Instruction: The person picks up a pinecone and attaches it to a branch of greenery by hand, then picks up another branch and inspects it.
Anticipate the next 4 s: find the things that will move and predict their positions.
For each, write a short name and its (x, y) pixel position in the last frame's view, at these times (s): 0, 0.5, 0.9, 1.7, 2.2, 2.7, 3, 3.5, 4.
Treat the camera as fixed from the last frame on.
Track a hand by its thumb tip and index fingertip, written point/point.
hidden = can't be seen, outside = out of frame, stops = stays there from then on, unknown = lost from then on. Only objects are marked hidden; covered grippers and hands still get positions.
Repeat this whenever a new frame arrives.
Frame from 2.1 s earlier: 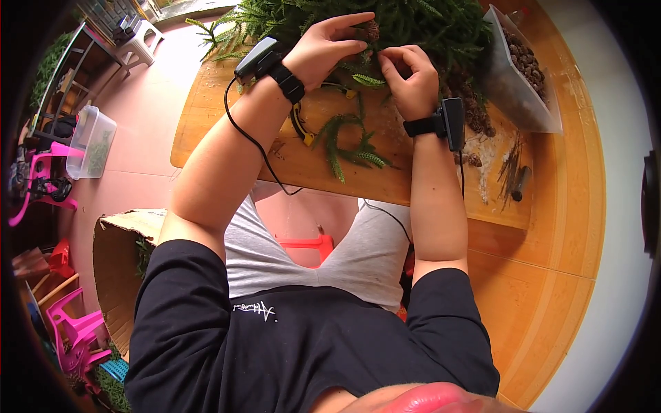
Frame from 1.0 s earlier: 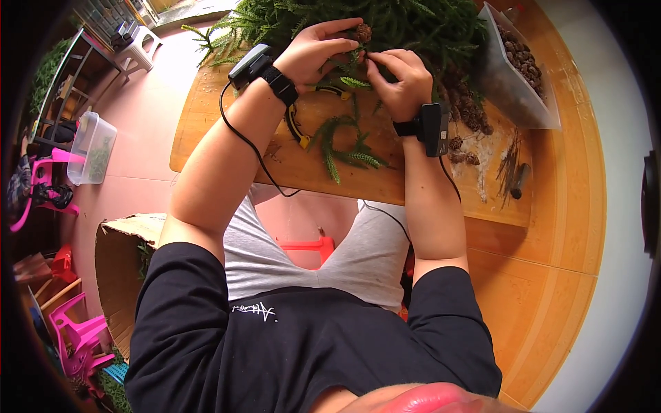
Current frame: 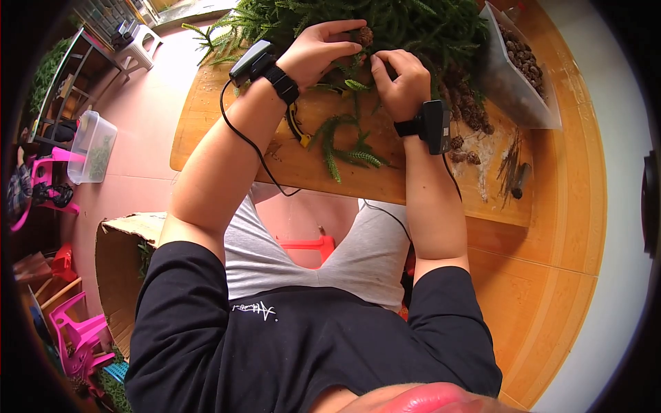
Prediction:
left hand: (358, 47)/(364, 24) (363, 50)/(369, 27) stops
right hand: (374, 60)/(377, 57) (374, 61)/(376, 59) (376, 61)/(377, 59) (378, 56)/(379, 52) (375, 57)/(376, 54) (380, 56)/(379, 50) (379, 57)/(373, 43) (378, 61)/(377, 51) (377, 57)/(378, 54)

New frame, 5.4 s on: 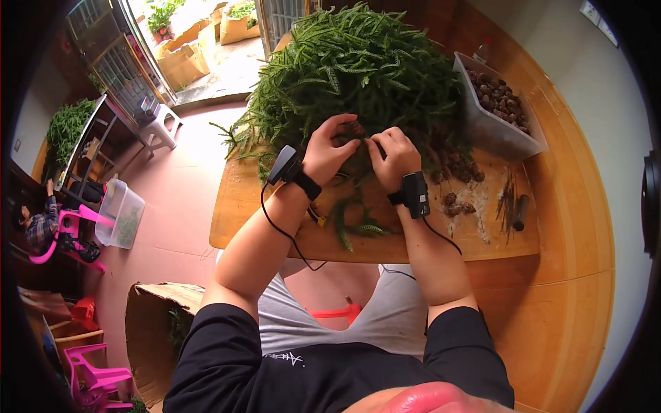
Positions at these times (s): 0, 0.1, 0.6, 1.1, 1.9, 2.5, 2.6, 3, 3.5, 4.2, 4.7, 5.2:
left hand: (359, 141)/(356, 117) (359, 142)/(356, 116) (360, 144)/(359, 119) (359, 144)/(363, 120) (363, 143)/(373, 125) (356, 140)/(355, 113) (357, 141)/(358, 114) (356, 142)/(357, 116) (356, 139)/(355, 115) (355, 143)/(354, 118) (354, 139)/(350, 118) (357, 138)/(354, 113)

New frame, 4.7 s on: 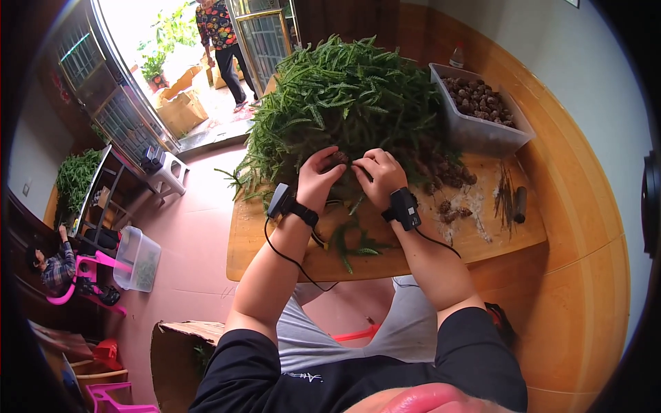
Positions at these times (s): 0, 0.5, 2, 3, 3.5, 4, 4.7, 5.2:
green sprig with pinecone: (343, 167) (346, 163) (346, 162) (350, 162) (344, 162) (350, 162) stops
left hand: (343, 167)/(337, 148) (346, 166)/(339, 144) (345, 165)/(338, 142) (349, 162)/(340, 143) (344, 163)/(337, 140) (351, 163)/(344, 143) (354, 155)/(346, 136) (349, 158)/(343, 139)
right hand: (357, 166)/(361, 164) (359, 162)/(361, 160) (358, 166)/(357, 159) (361, 156)/(358, 161) (356, 167)/(355, 158) (358, 161)/(362, 160) (366, 160)/(365, 148) (362, 162)/(362, 152)

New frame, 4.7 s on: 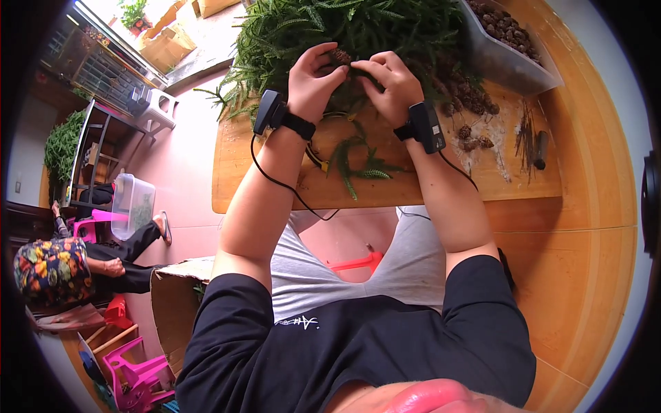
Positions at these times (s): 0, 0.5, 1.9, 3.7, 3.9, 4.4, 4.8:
green sprig with pinecone: (345, 68) (342, 72) (338, 82) (342, 73) (342, 73) (339, 71) (344, 75)
left hand: (347, 69)/(337, 46) (341, 73)/(333, 50) (334, 81)/(333, 58) stops
right hand: (363, 75)/(361, 61) (357, 78)/(357, 65) (352, 85)/(351, 75) (354, 72)/(354, 75) (354, 70)/(353, 73) (357, 69)/(352, 71) (360, 72)/(354, 78)

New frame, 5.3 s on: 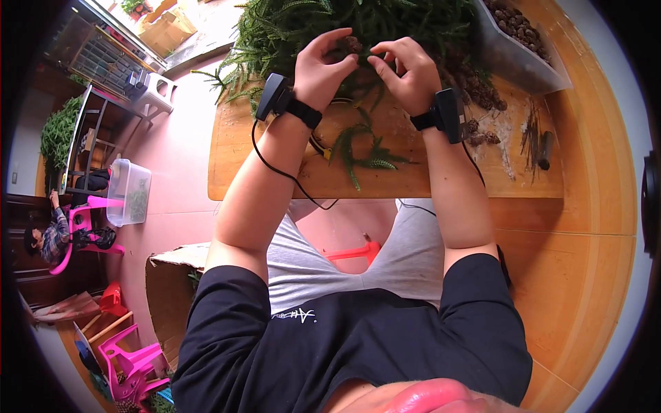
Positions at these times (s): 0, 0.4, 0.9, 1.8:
left hand: (356, 55)/(351, 30) (356, 58)/(353, 34) (357, 54)/(354, 32) (362, 64)/(367, 49)
right hand: (379, 55)/(381, 49) (375, 59)/(379, 55) (370, 57)/(373, 60) (376, 52)/(371, 50)

